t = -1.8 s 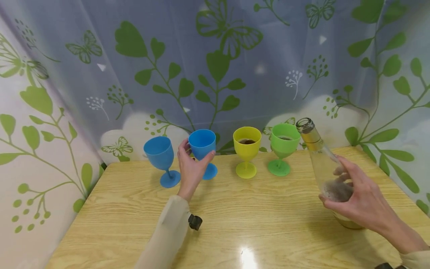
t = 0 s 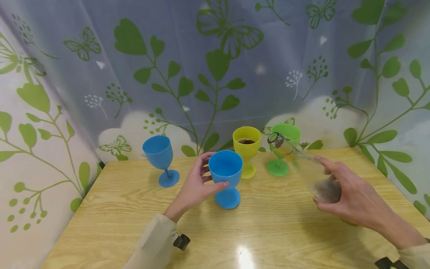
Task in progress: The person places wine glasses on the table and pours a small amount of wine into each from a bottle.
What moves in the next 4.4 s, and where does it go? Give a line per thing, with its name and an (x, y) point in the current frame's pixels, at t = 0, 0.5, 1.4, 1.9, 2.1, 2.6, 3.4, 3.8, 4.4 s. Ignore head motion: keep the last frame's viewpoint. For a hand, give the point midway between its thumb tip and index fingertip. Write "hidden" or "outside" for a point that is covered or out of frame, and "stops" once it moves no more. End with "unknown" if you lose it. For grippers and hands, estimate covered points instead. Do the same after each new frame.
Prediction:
clear glass wine bottle: (316, 179) (312, 179) (318, 175) (319, 174) (320, 173) (323, 170) (326, 169) stops
right hand: (311, 177) (307, 176) (301, 173) (300, 174) (301, 172) (302, 173) (304, 169) stops

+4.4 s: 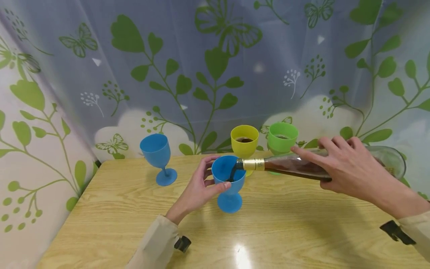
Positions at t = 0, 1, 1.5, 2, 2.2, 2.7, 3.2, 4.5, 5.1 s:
blue plastic wine glass: (229, 179) (229, 180) (229, 180) (229, 180) (229, 180) (229, 180) (229, 180) (229, 180) (218, 166)
clear glass wine bottle: (323, 164) (323, 164) (322, 163) (322, 163) (322, 163) (322, 163) (322, 164) (311, 179) (315, 179)
left hand: (225, 168) (225, 168) (225, 168) (225, 170) (226, 170) (227, 170) (228, 170) (228, 169) (216, 156)

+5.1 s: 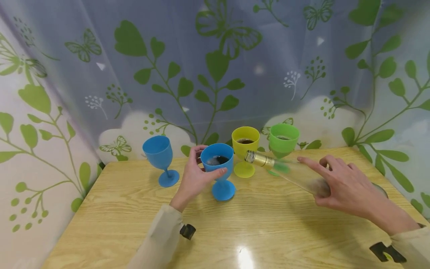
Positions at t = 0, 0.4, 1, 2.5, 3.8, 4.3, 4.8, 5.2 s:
blue plastic wine glass: (219, 167) (215, 163) (212, 160) (211, 153) stops
clear glass wine bottle: (316, 180) (316, 182) (316, 182) (325, 183) (328, 182) (328, 183) (326, 182) (321, 183)
left hand: (217, 157) (212, 152) (210, 149) (204, 154) (157, 151) (160, 149) (159, 149) (165, 153)
right hand: (301, 176) (301, 177) (303, 178) (317, 179) (319, 181) (319, 179) (314, 180) (313, 180)

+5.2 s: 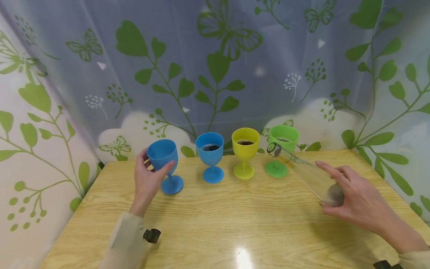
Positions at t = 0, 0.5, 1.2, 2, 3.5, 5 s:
blue plastic wine glass: (165, 163) (183, 170) (203, 181) (216, 182) (220, 181) (221, 183)
clear glass wine bottle: (320, 185) (310, 182) (304, 182) (304, 173) (316, 162) (318, 161)
left hand: (165, 153) (181, 162) (202, 172) (216, 174) (220, 172) (222, 173)
right hand: (313, 182) (304, 180) (295, 178) (289, 170) (294, 165) (296, 165)

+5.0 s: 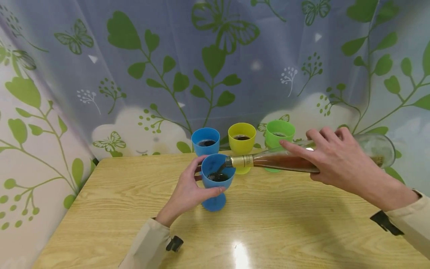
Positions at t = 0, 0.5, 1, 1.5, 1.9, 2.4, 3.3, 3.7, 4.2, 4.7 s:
blue plastic wine glass: (217, 179) (218, 179) (218, 179) (218, 179) (217, 180) (217, 179) (214, 180) (207, 180) (194, 174) (178, 163)
clear glass wine bottle: (314, 156) (314, 157) (312, 157) (311, 157) (308, 163) (302, 171) (291, 177) (292, 169) (317, 157) (334, 142)
left hand: (218, 169) (219, 170) (218, 170) (217, 170) (218, 170) (217, 170) (214, 170) (207, 170) (193, 164) (177, 154)
right hand: (292, 160) (292, 160) (290, 160) (289, 161) (289, 162) (287, 168) (280, 174) (289, 168) (310, 157) (321, 144)

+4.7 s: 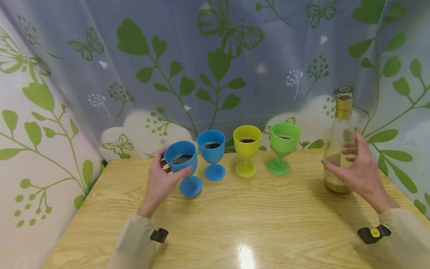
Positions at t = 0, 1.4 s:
blue plastic wine glass: (183, 164) (178, 153)
clear glass wine bottle: (341, 144) (349, 135)
left hand: (183, 156) (178, 145)
right hand: (328, 147) (338, 133)

